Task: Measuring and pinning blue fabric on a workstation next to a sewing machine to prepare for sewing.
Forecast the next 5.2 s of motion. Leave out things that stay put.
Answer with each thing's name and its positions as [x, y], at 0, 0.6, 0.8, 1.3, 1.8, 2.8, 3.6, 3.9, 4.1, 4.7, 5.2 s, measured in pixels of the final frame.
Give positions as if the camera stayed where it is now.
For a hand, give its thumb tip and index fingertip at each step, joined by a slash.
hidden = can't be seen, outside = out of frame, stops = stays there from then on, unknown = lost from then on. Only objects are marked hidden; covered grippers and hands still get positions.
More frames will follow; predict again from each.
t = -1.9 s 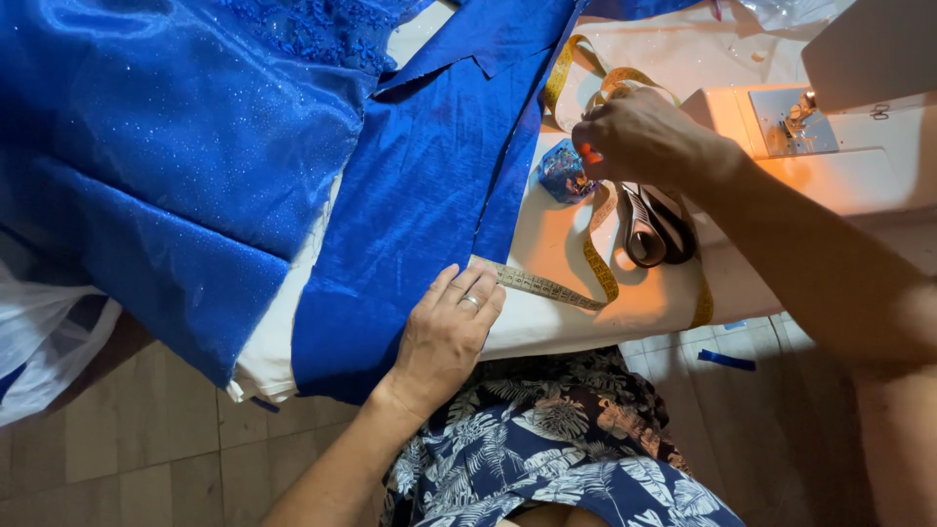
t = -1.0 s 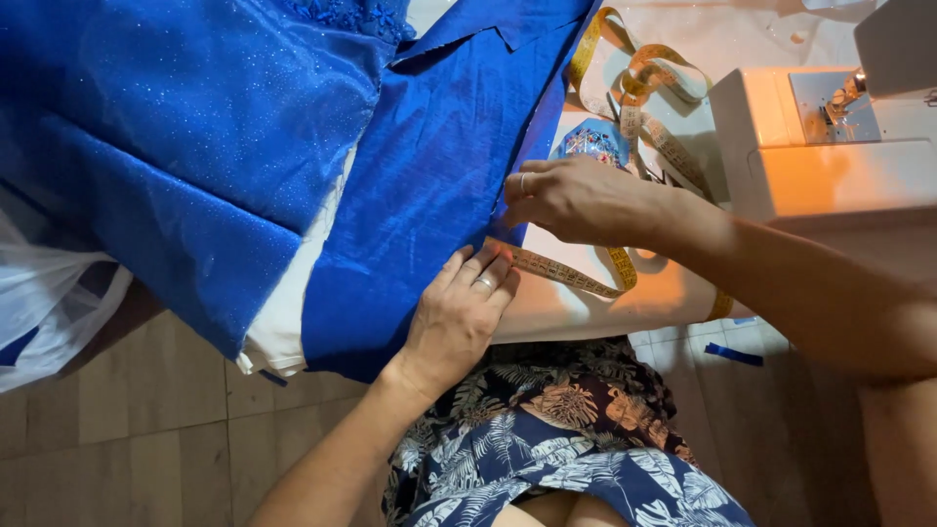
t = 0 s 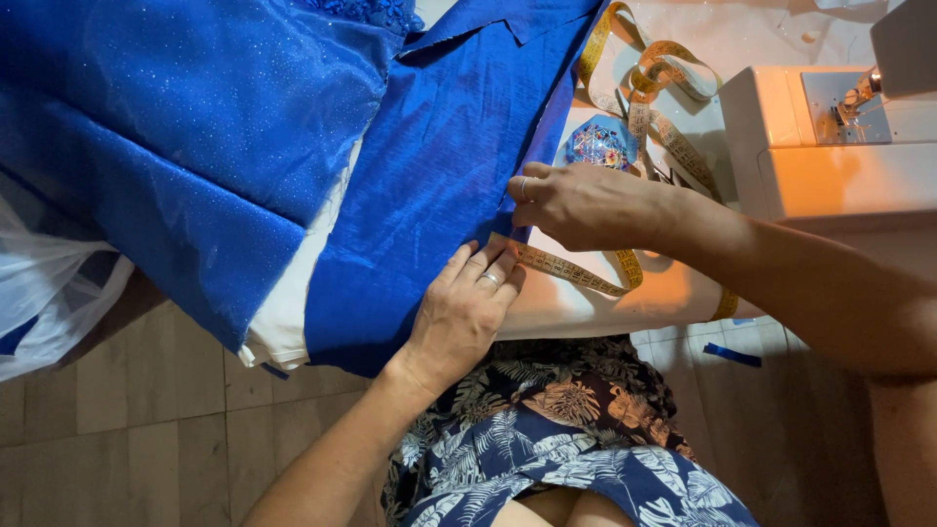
left hand: [505, 291]/[520, 272] [518, 262]/[513, 276] [576, 311]/[576, 317] [529, 274]/[520, 258] [518, 246]/[514, 241] [502, 244]/[508, 257] [497, 244]/[507, 245] stops
right hand: [530, 211]/[518, 223] [526, 208]/[524, 219] [525, 206]/[523, 218] [523, 209]/[520, 223] [524, 212]/[523, 221] [500, 220]/[489, 210] [496, 211]/[493, 200] [495, 216]/[494, 203] [494, 212]/[491, 201] [497, 226]/[493, 216] [515, 226]/[519, 223]

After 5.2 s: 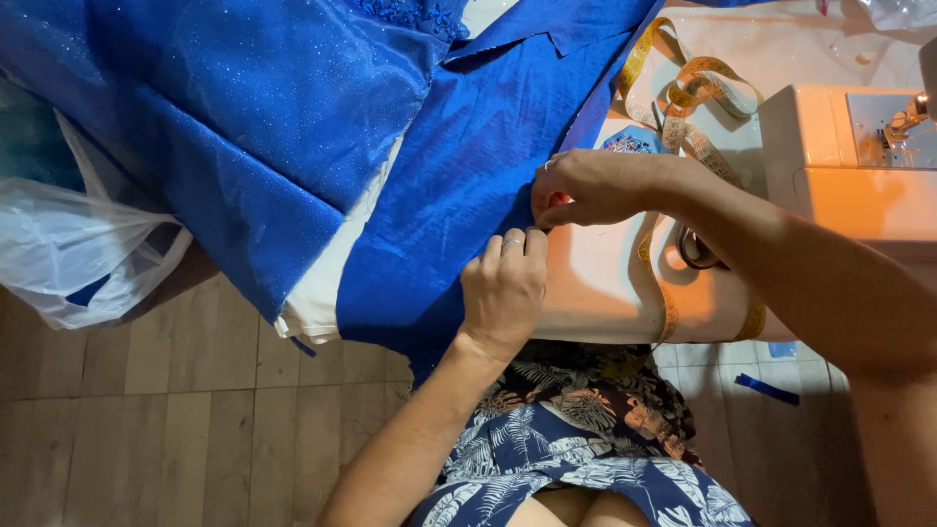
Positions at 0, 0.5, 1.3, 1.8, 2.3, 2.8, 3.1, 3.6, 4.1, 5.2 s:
folded blue satin fabric: [476, 168] [476, 173] [473, 174] [472, 176] [473, 175] [475, 173] [473, 180] [466, 200] [465, 196] [444, 188]
blue pin container: [631, 143] [631, 143] [631, 143] [631, 143] [631, 143] [631, 143] [631, 143] [631, 143] [624, 164] [636, 192]
ball-head sewing pin: hidden hidden hidden hidden [530, 240] [490, 315] stops
left hand: [525, 238]/[529, 245] [542, 246]/[528, 263] [521, 270]/[529, 264] [524, 266]/[525, 265] [522, 279]/[532, 268] [531, 318]/[518, 300] [505, 330]/[505, 324] [456, 369]/[463, 380] [461, 387]/[447, 376] [595, 177]/[611, 144]
right hand: [540, 225]/[544, 223] [538, 221]/[550, 227] [538, 226]/[547, 224] [536, 233]/[540, 229] [532, 245]/[527, 235] [551, 204]/[546, 190] [540, 247]/[542, 234] [502, 295]/[509, 236] [615, 198]/[622, 130] [631, 251]/[633, 239]

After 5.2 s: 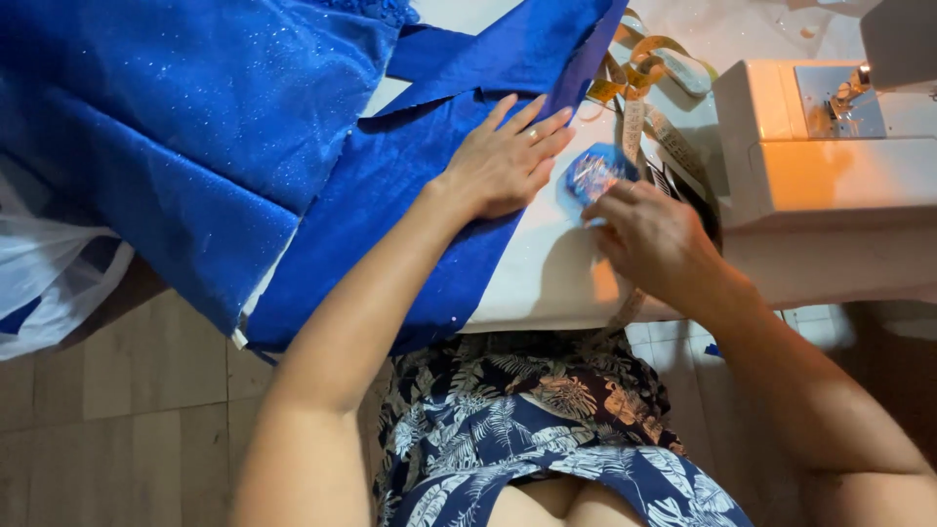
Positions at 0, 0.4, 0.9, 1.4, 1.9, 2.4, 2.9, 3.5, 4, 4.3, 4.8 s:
folded blue satin fabric: [403, 183] [413, 177] [435, 176] stops
yellow measuring tape: [634, 124] [634, 124] [648, 119] [659, 104] [662, 60] [656, 47] [653, 47] [658, 51] [644, 70] [635, 94] [632, 97]
blue pin container: [597, 177] [602, 154] stops
left hand: [556, 164]/[570, 129] [596, 83]/[594, 89] [535, 313]/[528, 227] [606, 296]/[610, 262] [593, 284]/[607, 268] [594, 299]/[612, 290] [615, 298]/[606, 295] [546, 273]/[556, 256] [495, 241]/[505, 240] [486, 209]/[497, 214] [514, 255]/[513, 228]
right hand: [596, 237]/[597, 225] [632, 327]/[613, 297] [604, 316]/[611, 298] [619, 246]/[621, 236] [617, 188]/[618, 184] [599, 162]/[589, 164] [613, 142]/[612, 143] [611, 161]/[607, 163] [609, 161]/[601, 153] [541, 235]/[539, 218] [548, 238]/[555, 227]

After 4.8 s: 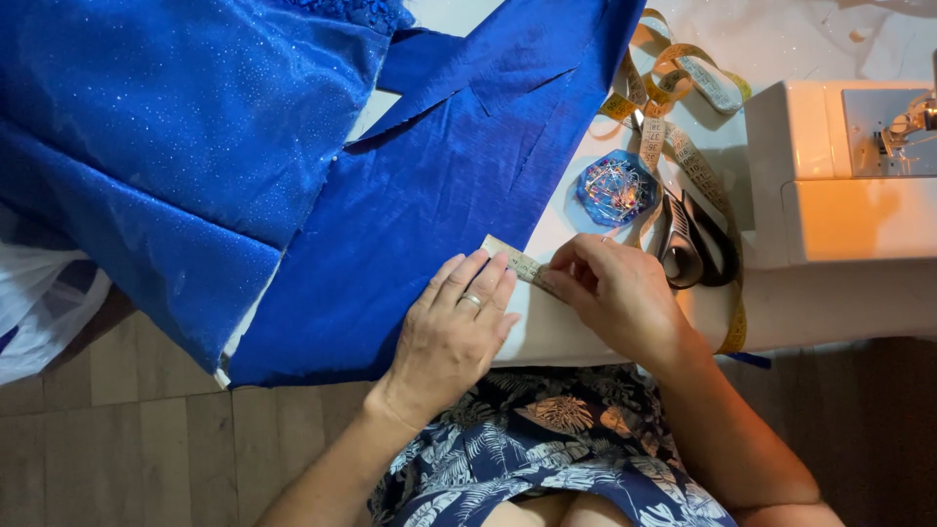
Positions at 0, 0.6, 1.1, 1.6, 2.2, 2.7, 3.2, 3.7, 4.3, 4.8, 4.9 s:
left hand: [512, 306]/[511, 276] [537, 319]/[514, 270] [532, 316]/[512, 272] [493, 287]/[493, 288] [483, 287]/[498, 275] [489, 288]/[501, 275] [499, 296]/[504, 287] [514, 293]/[517, 267] [503, 249]/[506, 250] [502, 246]/[507, 239] [502, 245]/[507, 237]
right hand: [551, 278]/[559, 266] [551, 278]/[557, 268] [562, 251]/[550, 244] [524, 217]/[488, 203] [515, 224]/[505, 215] [511, 224]/[510, 214] [507, 223]/[507, 214] [511, 226]/[502, 214] [502, 219]/[492, 212] [499, 223]/[494, 221] [501, 223]/[500, 222]

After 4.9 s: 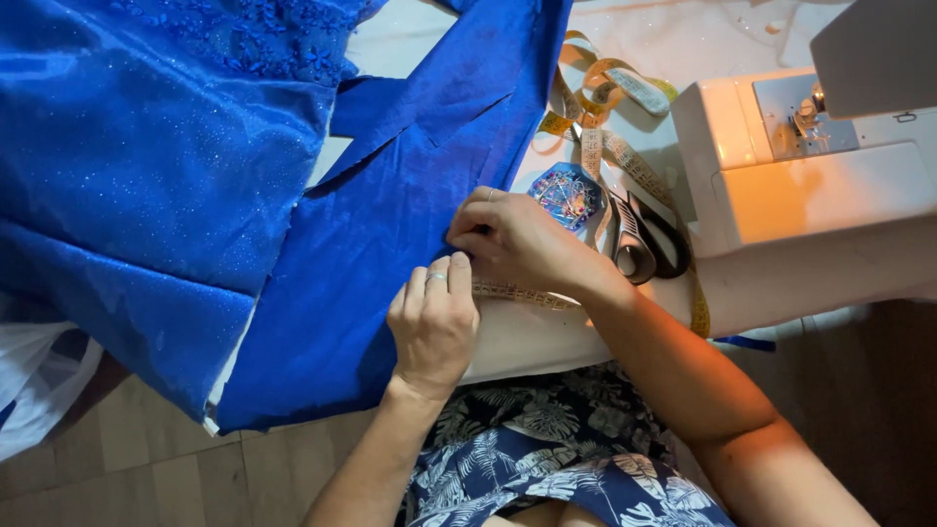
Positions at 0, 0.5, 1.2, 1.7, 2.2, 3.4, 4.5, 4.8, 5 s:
folded blue satin fabric: [387, 231] [386, 232] [389, 229] [390, 228] [397, 228] [380, 237] [377, 238] [379, 239] [369, 247]
ball-head sewing pin: hidden hidden [468, 250] hidden hidden [456, 276] stops
left hand: [454, 264]/[460, 256] [451, 258]/[460, 265] [442, 263]/[456, 275] [434, 268]/[451, 276] [510, 356]/[499, 341] [383, 384]/[394, 385] [363, 387]/[378, 395] [373, 388]/[374, 407] [382, 390]/[372, 412]
right hand: [452, 244]/[452, 243] [466, 245]/[467, 245] [471, 246]/[473, 245] [460, 255]/[459, 251] [489, 254]/[482, 244] [460, 326]/[463, 246] [453, 315]/[462, 236] stops

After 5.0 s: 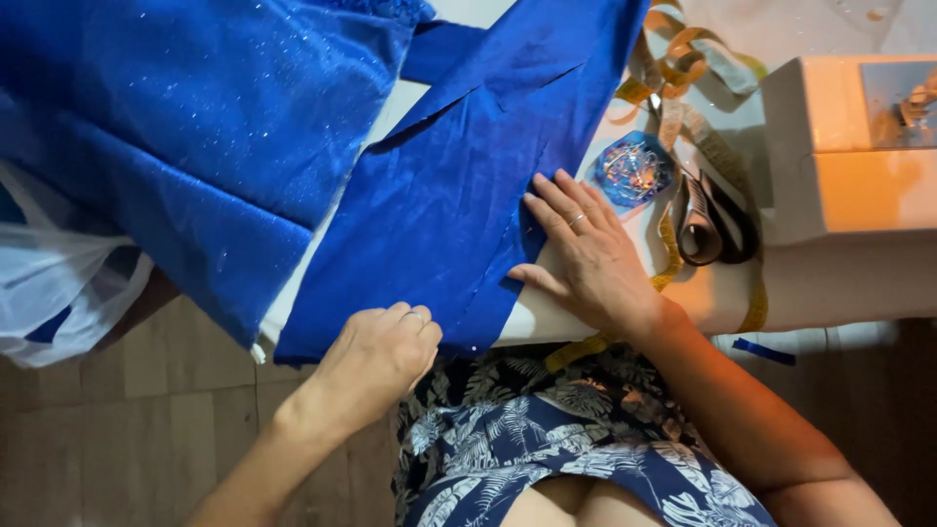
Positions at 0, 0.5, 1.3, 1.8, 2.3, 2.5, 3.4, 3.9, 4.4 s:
folded blue satin fabric: [447, 190] [442, 227] [432, 214] stops
left hand: [429, 341]/[419, 360] [364, 420]/[374, 422] [474, 386]/[470, 374] [512, 304]/[522, 254] [568, 181]/[577, 137] [581, 201]/[587, 177] [482, 231]/[492, 204] [511, 281]/[518, 257] [519, 284]/[533, 259]
right hand: [509, 277]/[525, 199] [476, 329]/[482, 240] [610, 340]/[608, 310] [623, 341]/[627, 322] [645, 315]/[653, 317] [635, 322]/[637, 313] [543, 254]/[539, 239] [550, 248]/[547, 229] [556, 234]/[556, 218]

